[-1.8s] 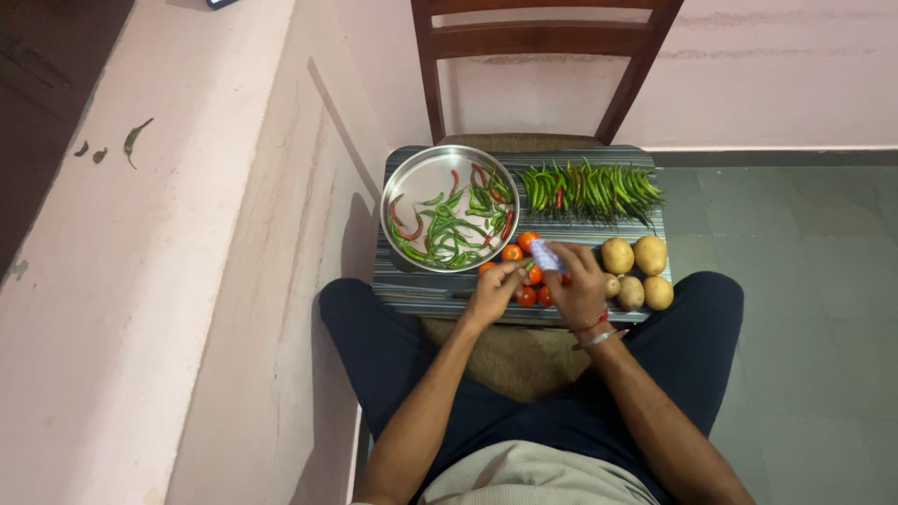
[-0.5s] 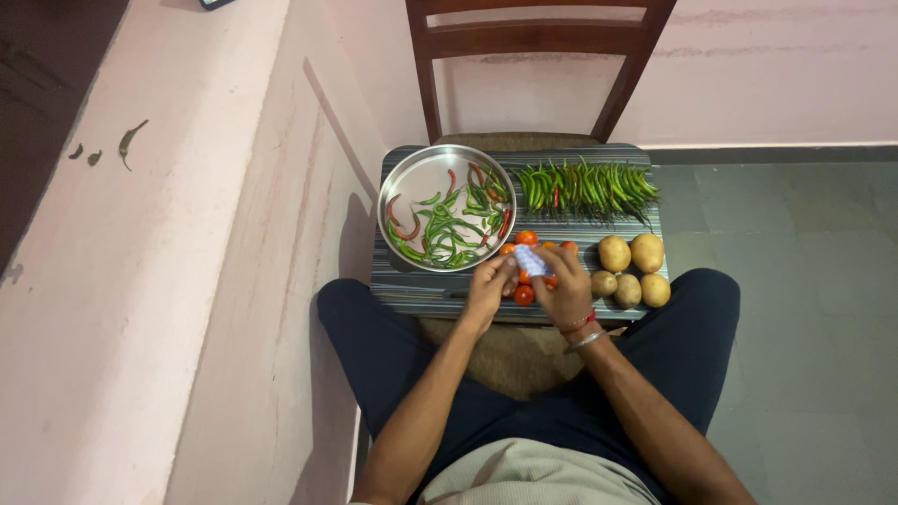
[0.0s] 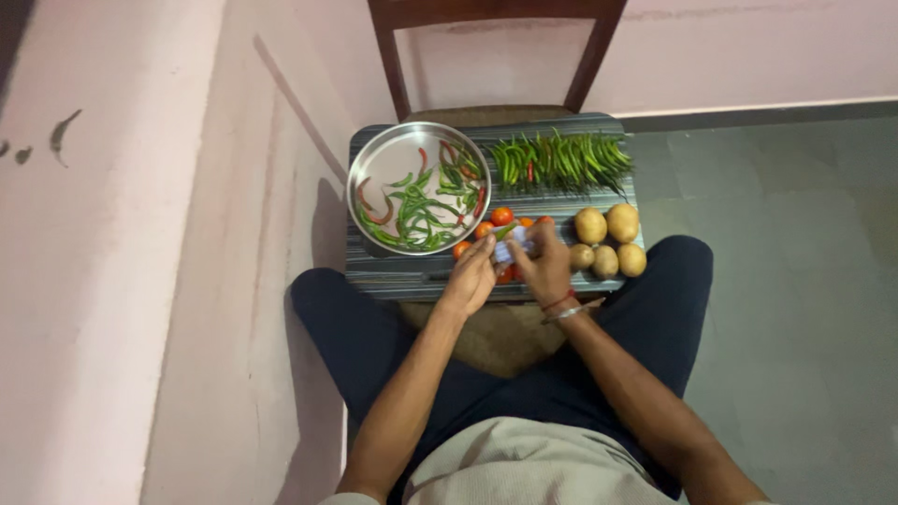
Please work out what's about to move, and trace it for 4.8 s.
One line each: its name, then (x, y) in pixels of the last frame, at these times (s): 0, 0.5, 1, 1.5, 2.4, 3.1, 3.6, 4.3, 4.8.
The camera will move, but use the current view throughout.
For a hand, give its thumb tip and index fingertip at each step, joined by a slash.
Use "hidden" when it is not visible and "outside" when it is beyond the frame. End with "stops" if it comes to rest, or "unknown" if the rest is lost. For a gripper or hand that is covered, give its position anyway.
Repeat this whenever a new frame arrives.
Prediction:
green chili pepper: (507, 233) (522, 229) (619, 165) (616, 158) hidden hidden hidden hidden hidden
long green chili pepper: hidden hidden hidden hidden hidden (447, 239) (490, 246) (497, 242) (490, 251)
left hand: (486, 236)/(504, 225) (491, 236)/(511, 237) (489, 237)/(509, 241) (497, 256)/(504, 248) (425, 208)/(425, 188) (457, 225)/(450, 220) (495, 248)/(494, 242) (491, 249)/(488, 244) (494, 251)/(498, 236)
right hand: (511, 238)/(527, 232) (518, 236)/(523, 225) (607, 155)/(622, 152) (606, 147)/(613, 152) (523, 238)/(531, 227) (518, 237)/(523, 218) (517, 244)/(520, 224) (523, 246)/(519, 225) (512, 257)/(507, 235)

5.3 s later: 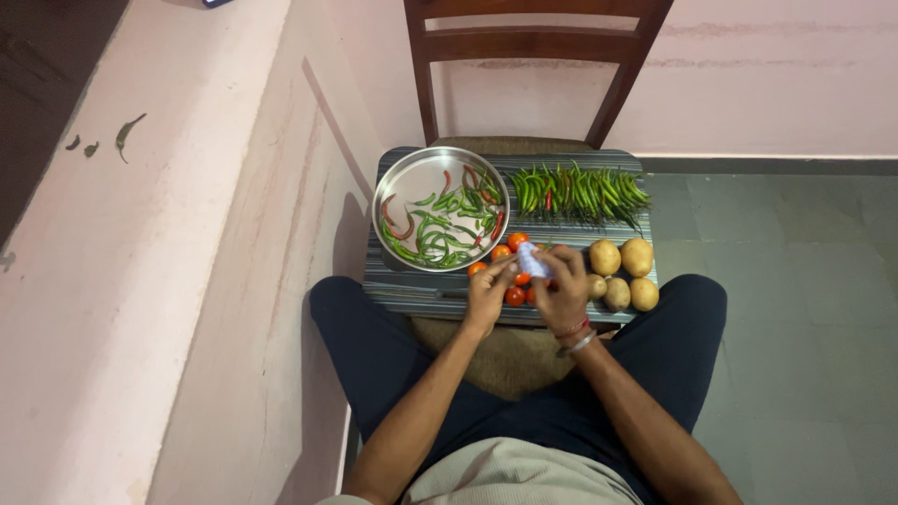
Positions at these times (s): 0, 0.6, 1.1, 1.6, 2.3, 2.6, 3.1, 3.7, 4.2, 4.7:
blue and white checked cloth: (533, 261) (546, 258) (524, 272) (547, 255) (540, 261) (537, 265) (546, 258) (545, 258) (528, 270) (521, 275)
right hand: (539, 274)/(536, 252) (548, 269)/(548, 249) (532, 286)/(525, 265) (556, 269)/(550, 247) (548, 273)/(544, 252) (544, 275)/(539, 254) (551, 272)/(548, 250) (551, 270)/(549, 250) (536, 283)/(530, 262) (533, 288)/(523, 268)

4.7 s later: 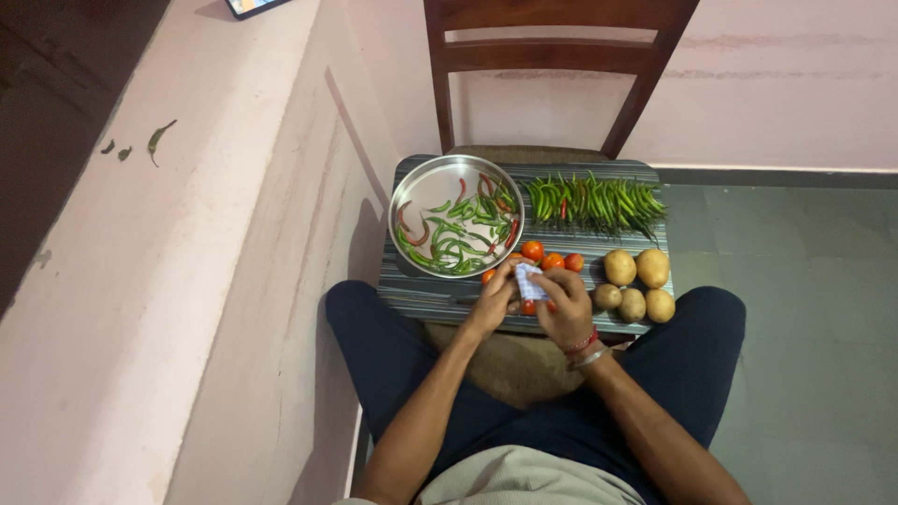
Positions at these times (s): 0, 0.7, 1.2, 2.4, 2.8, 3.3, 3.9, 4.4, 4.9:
blue and white checked cloth: (530, 282) (546, 266) (514, 265) (510, 265) (528, 278) (562, 265) (556, 270) (553, 270) (542, 277)
long green chili pepper: hidden (522, 266) (504, 256) (622, 216) hidden hidden hidden hidden hidden
green chili pepper: hidden hidden hidden hidden hidden hidden hidden (454, 241) (522, 282)
left hand: (517, 278)/(528, 264) (534, 286)/(541, 285) (513, 266)/(521, 265) (512, 273)/(521, 264) (527, 285)/(516, 243) (465, 236)/(465, 221) (460, 233)/(462, 231) (460, 231)/(458, 222) (528, 282)/(522, 275)
right hand: (543, 295)/(533, 275) (547, 271)/(567, 261) (540, 284)/(539, 263) (608, 210)/(613, 205) (528, 286)/(529, 262) (563, 263)/(568, 253) (558, 266)/(563, 256) (554, 269)/(557, 258) (543, 285)/(546, 265)

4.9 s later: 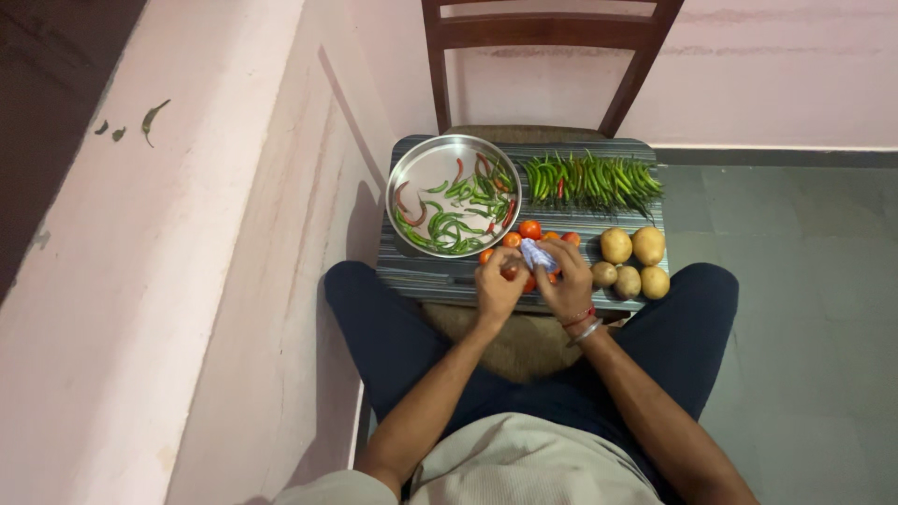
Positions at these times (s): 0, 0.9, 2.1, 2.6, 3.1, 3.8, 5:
blue and white checked cloth: (537, 255) (542, 250) (543, 243) (528, 260) (524, 254) (527, 251) (511, 243)
green chili pepper: (518, 262) (517, 253) (527, 254) (530, 253) (530, 250) (598, 211) (640, 181)
left hand: (524, 262)/(517, 255) (514, 257)/(512, 251) (522, 264)/(525, 249) (521, 266)/(524, 242) (519, 264)/(521, 253) (518, 258)/(512, 249) (502, 246)/(498, 240)
right hand: (538, 264)/(541, 243) (543, 259)/(544, 240) (546, 253)/(547, 232) (535, 257)/(531, 240) (531, 257)/(526, 245) (595, 203)/(591, 195) (624, 172)/(629, 168)

